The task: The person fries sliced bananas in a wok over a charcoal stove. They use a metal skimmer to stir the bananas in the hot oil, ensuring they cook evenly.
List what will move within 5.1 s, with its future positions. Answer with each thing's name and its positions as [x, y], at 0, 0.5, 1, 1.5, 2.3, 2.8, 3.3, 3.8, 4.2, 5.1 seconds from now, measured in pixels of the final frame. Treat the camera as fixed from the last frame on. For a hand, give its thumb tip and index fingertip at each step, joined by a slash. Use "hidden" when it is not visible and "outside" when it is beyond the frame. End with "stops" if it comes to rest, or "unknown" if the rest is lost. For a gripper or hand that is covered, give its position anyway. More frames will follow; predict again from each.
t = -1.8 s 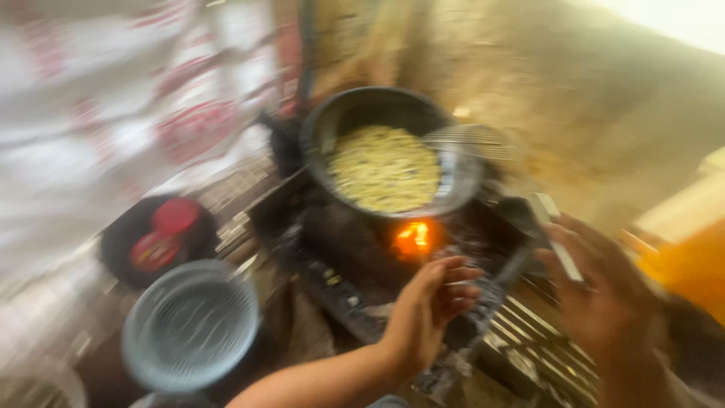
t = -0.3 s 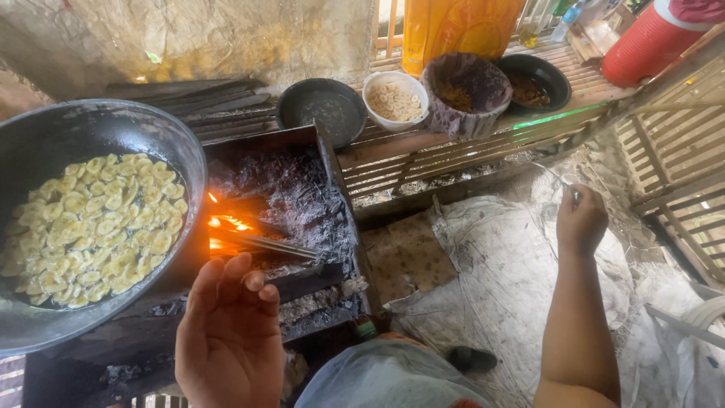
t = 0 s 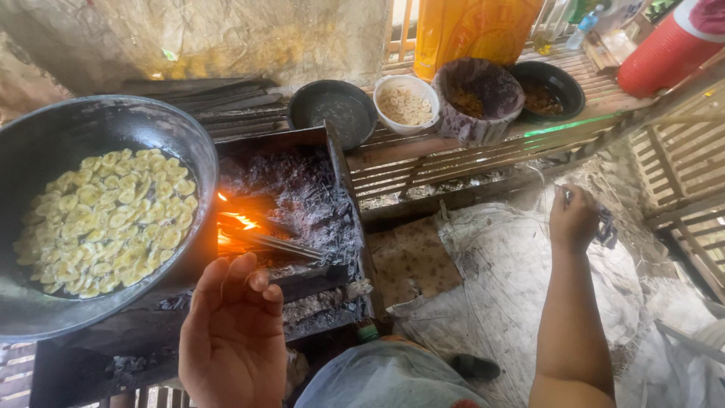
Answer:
metal wire skimmer: [555, 185] [439, 199] [145, 235] [47, 277] [33, 274] [23, 296] [17, 314] [54, 246] [18, 234] [2, 306]
left hand: [196, 297]/[220, 264] [208, 324]/[234, 296] [255, 316]/[278, 293] [204, 338]/[221, 300] [180, 346]/[190, 297] [175, 330]/[185, 284] [196, 323]/[193, 283] [197, 328]/[196, 281] [171, 352]/[166, 304] [133, 330]/[150, 283]
right hand: [559, 185]/[564, 185] [564, 191]/[565, 187] [281, 314]/[270, 301] [177, 319]/[152, 306] [113, 290]/[96, 276] [139, 317]/[110, 308] [138, 338]/[107, 325] [141, 260]/[130, 246] [80, 227]/[77, 214] [84, 337]/[66, 317]

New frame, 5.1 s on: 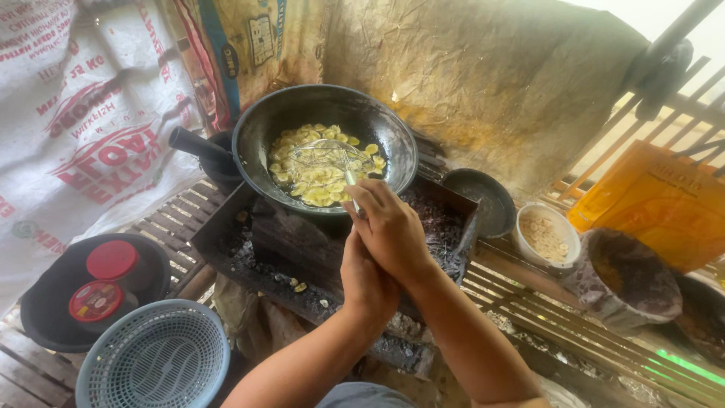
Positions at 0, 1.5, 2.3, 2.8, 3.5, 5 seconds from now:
metal wire skimmer: [338, 162] [333, 197] [341, 190] [340, 179] [361, 165] [340, 154]
left hand: [354, 225]/[378, 207] [326, 240]/[331, 210] [341, 236]/[359, 215] [343, 216]/[370, 195] [380, 224]/[409, 209] [368, 217]/[386, 197]
right hand: [347, 206]/[351, 189] [414, 177]/[389, 165] [393, 246]/[363, 221] [367, 230]/[365, 208] [386, 213]/[380, 187] [368, 189]/[365, 173]

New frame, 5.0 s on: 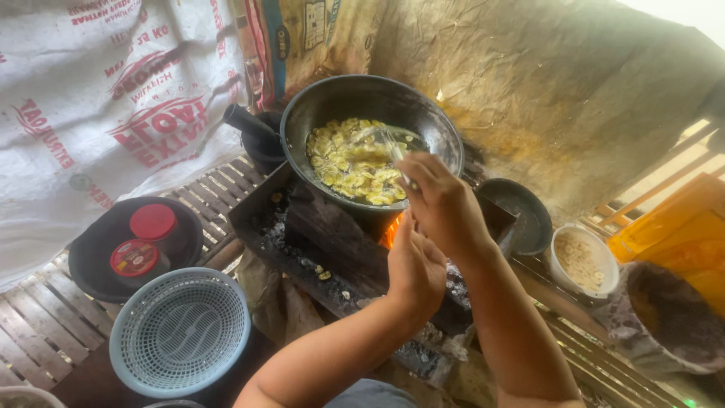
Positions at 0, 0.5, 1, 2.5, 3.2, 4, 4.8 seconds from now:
metal wire skimmer: [387, 143] [424, 138] [431, 160] [407, 120] [378, 148] [373, 146] [362, 114]
left hand: [406, 211]/[426, 192] [423, 212]/[438, 193] [431, 205]/[442, 186] [414, 154]/[435, 147] [366, 183]/[398, 170] [397, 208]/[410, 188] [368, 189]/[382, 167]
right hand: [412, 183]/[412, 165] [448, 190]/[449, 171] [466, 210]/[464, 187] [417, 143]/[419, 127] [377, 179]/[383, 159] [397, 190]/[402, 172] [376, 133]/[378, 119]

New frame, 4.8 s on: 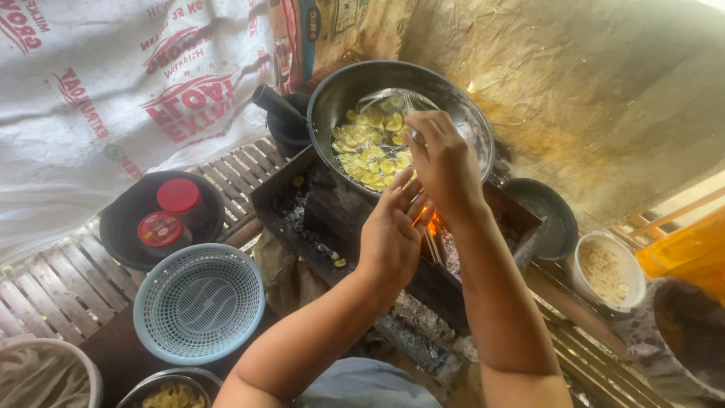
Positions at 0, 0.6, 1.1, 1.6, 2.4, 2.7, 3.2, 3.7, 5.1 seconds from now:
metal wire skimmer: [399, 112] [399, 137] [405, 133] [396, 150] [426, 102] [421, 139] [433, 131] [415, 153] [440, 149]
left hand: [397, 190]/[412, 169] [464, 255]/[481, 264] [428, 233]/[454, 229] [413, 223]/[440, 212] [412, 218]/[433, 201] [418, 197]/[441, 185] [412, 185]/[438, 166] [419, 179]/[440, 168] [436, 197]/[450, 176]
right hand: [411, 134]/[414, 119] [413, 162]/[418, 144] [412, 169]/[418, 152] [413, 174]/[421, 160] [440, 140]/[443, 129] [438, 166]/[443, 150] [436, 169]/[442, 153] [429, 161]/[437, 147] [450, 186]/[455, 166]

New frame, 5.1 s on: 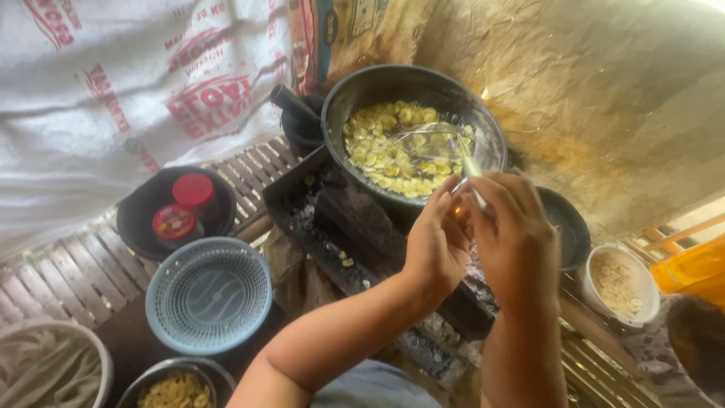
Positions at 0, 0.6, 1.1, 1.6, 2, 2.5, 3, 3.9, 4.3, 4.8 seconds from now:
metal wire skimmer: [451, 147] [441, 112] [412, 117] [417, 151] [413, 137] [441, 110] [417, 87] [428, 131] [473, 98] [416, 101]
left hand: [446, 196]/[461, 176] [437, 187]/[445, 167] [403, 179]/[414, 157] [425, 198]/[441, 176] [434, 201]/[448, 178] [431, 199]/[444, 177] [425, 196]/[439, 173] [432, 206]/[456, 187] [440, 209]/[461, 194] [429, 213]/[444, 193]
right hand: [460, 185]/[466, 165] [455, 124]/[464, 116] [426, 141]/[427, 126] [425, 171]/[428, 153] [424, 164]/[430, 145] [455, 135]/[463, 127] [433, 113]/[440, 101] [439, 175]/[446, 158] [490, 146]/[499, 139] [436, 131]/[444, 116]

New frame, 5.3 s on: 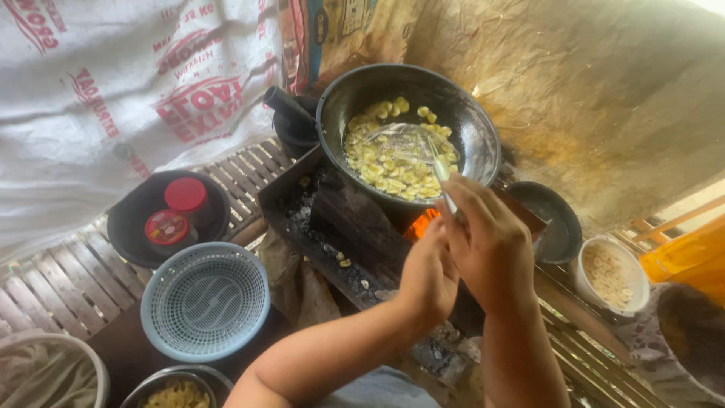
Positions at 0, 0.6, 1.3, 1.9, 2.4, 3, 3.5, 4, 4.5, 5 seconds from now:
metal wire skimmer: [421, 147] [424, 128] [425, 144] [427, 106] [405, 136] [416, 139] [425, 176] [450, 106] [397, 120] [399, 128]
left hand: [441, 225]/[457, 211] [421, 205]/[432, 186] [431, 214]/[440, 192] [421, 213]/[426, 188] [408, 212]/[420, 189] [430, 224]/[444, 203] [426, 226]/[437, 202] [383, 192]/[393, 172] [400, 205]/[412, 185] [397, 195]/[420, 182]
right hand: [428, 192]/[436, 171] [434, 199]/[437, 177] [460, 183]/[467, 171] [470, 119]/[474, 112] [422, 182]/[425, 162] [437, 194]/[439, 171] [441, 224]/[441, 200] [456, 125]/[462, 115] [408, 141]/[411, 127] [404, 181]/[403, 159]

